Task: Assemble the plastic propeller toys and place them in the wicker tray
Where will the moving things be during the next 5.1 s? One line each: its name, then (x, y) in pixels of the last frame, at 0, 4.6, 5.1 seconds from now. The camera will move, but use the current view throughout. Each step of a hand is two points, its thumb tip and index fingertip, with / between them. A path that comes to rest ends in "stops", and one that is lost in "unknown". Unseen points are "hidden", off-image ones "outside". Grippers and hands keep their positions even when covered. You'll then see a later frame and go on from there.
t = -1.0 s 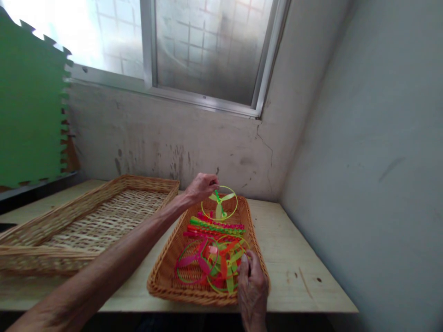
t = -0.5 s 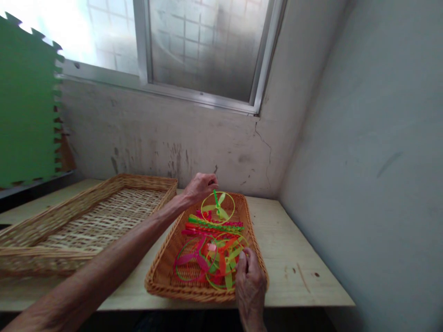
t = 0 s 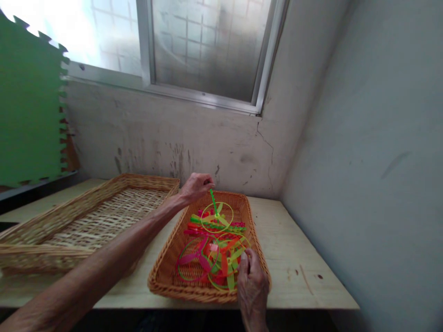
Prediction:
yellow propeller toy with green stick: (217, 215) hidden (171, 180)

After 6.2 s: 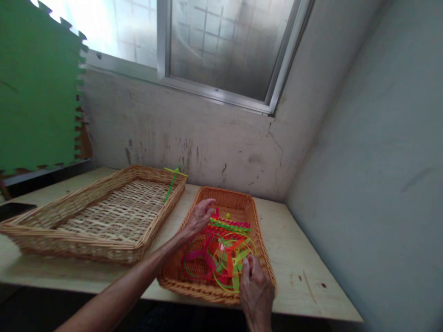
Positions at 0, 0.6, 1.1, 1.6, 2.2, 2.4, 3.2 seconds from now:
green twisted stick: hidden (218, 224) (218, 224) (218, 224) (235, 209) (249, 221) hidden
left hand: (212, 210)/(215, 203) (201, 210)/(205, 204) (201, 210)/(204, 205) (201, 209)/(204, 205) (213, 218)/(218, 217) (225, 226)/(229, 227) (211, 211)/(214, 213)
right hand: (249, 262)/(246, 260) (245, 252)/(238, 260) unknown

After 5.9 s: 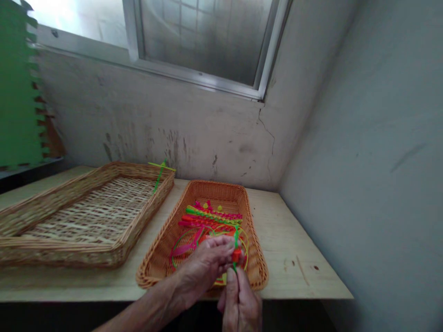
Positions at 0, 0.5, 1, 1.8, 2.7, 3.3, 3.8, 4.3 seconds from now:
green twisted stick: (235, 266) (226, 286) (221, 274) (242, 269) (242, 269) (241, 263) (253, 272) hidden
orange plastic slider: (237, 255) (224, 294) (227, 308) (232, 330) (232, 330) (236, 329) outside hidden
pink ring propeller: (192, 245) (192, 245) (192, 245) (199, 242) (203, 246) (210, 241) (220, 246) (225, 227)
left hand: (237, 245)/(234, 246) (242, 246)/(241, 251) (230, 226)/(232, 231) (202, 261)/(203, 264) (199, 249)/(203, 249) (195, 227)/(197, 224) (211, 235)/(208, 243) (209, 224)/(209, 228)
right hand: (230, 272)/(219, 283) (232, 275)/(228, 266) unknown

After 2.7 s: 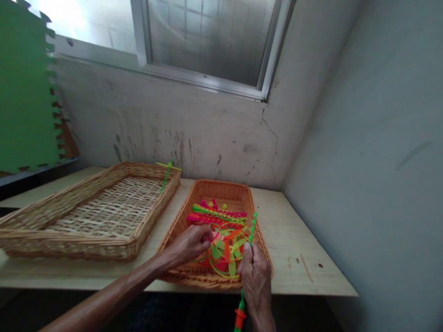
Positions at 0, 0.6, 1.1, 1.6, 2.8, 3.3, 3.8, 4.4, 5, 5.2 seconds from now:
green twisted stick: (248, 263) (247, 257) (259, 265) hidden (245, 269) (256, 248) (235, 198) (220, 191) stops
orange plastic slider: (239, 318) (243, 317) (245, 322) hidden hidden (297, 302) (247, 210) (223, 207) (221, 200) (218, 198)
pink ring propeller: (210, 242) (218, 235) (227, 240) (231, 222) (239, 235) (234, 225) (219, 175) (218, 176) (221, 181) (223, 181)
left hand: (206, 244)/(210, 245) (204, 221)/(205, 220) (218, 230)/(216, 238) (217, 220)/(216, 223) (217, 229)/(222, 231) (234, 217)/(230, 219) (217, 174)/(214, 175) (218, 169)/(217, 171) (219, 166)/(221, 168) (222, 168)/(223, 170)
right hand: (247, 244)/(243, 258) (242, 237)/(238, 244) (258, 243)/(251, 247) unknown

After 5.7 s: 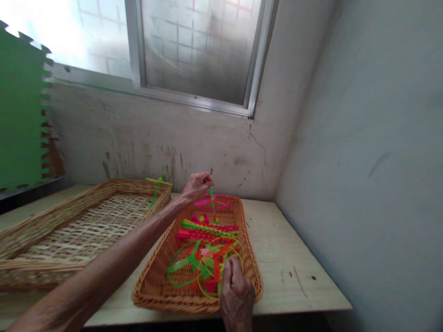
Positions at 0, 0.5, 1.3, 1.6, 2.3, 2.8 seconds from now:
green twisted stick: (213, 207) (213, 208) (218, 202) (214, 208) (214, 216) (210, 271)
pink ring propeller: (213, 203) (214, 209) (219, 206) (215, 212) (215, 223) (223, 232)
left hand: (211, 184)/(212, 186) (210, 187)/(210, 188) (211, 184)/(212, 186) (207, 187)/(208, 189) (205, 202)/(206, 207) (196, 326)/(199, 331)
right hand: (232, 265)/(227, 261) (232, 264)/(226, 262) (232, 264)/(226, 262) (232, 264)/(226, 263) (227, 253)/(221, 266) (219, 237)/(215, 242)

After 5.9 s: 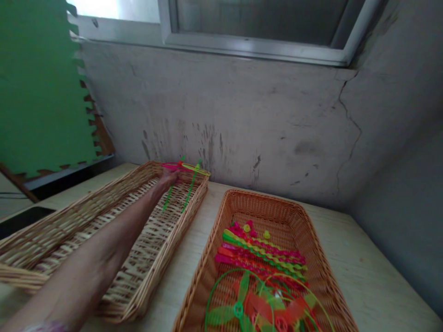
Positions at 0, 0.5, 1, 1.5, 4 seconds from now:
yellow-green twisted stick: (264, 253) (264, 253) (264, 253) (264, 253) (313, 310)

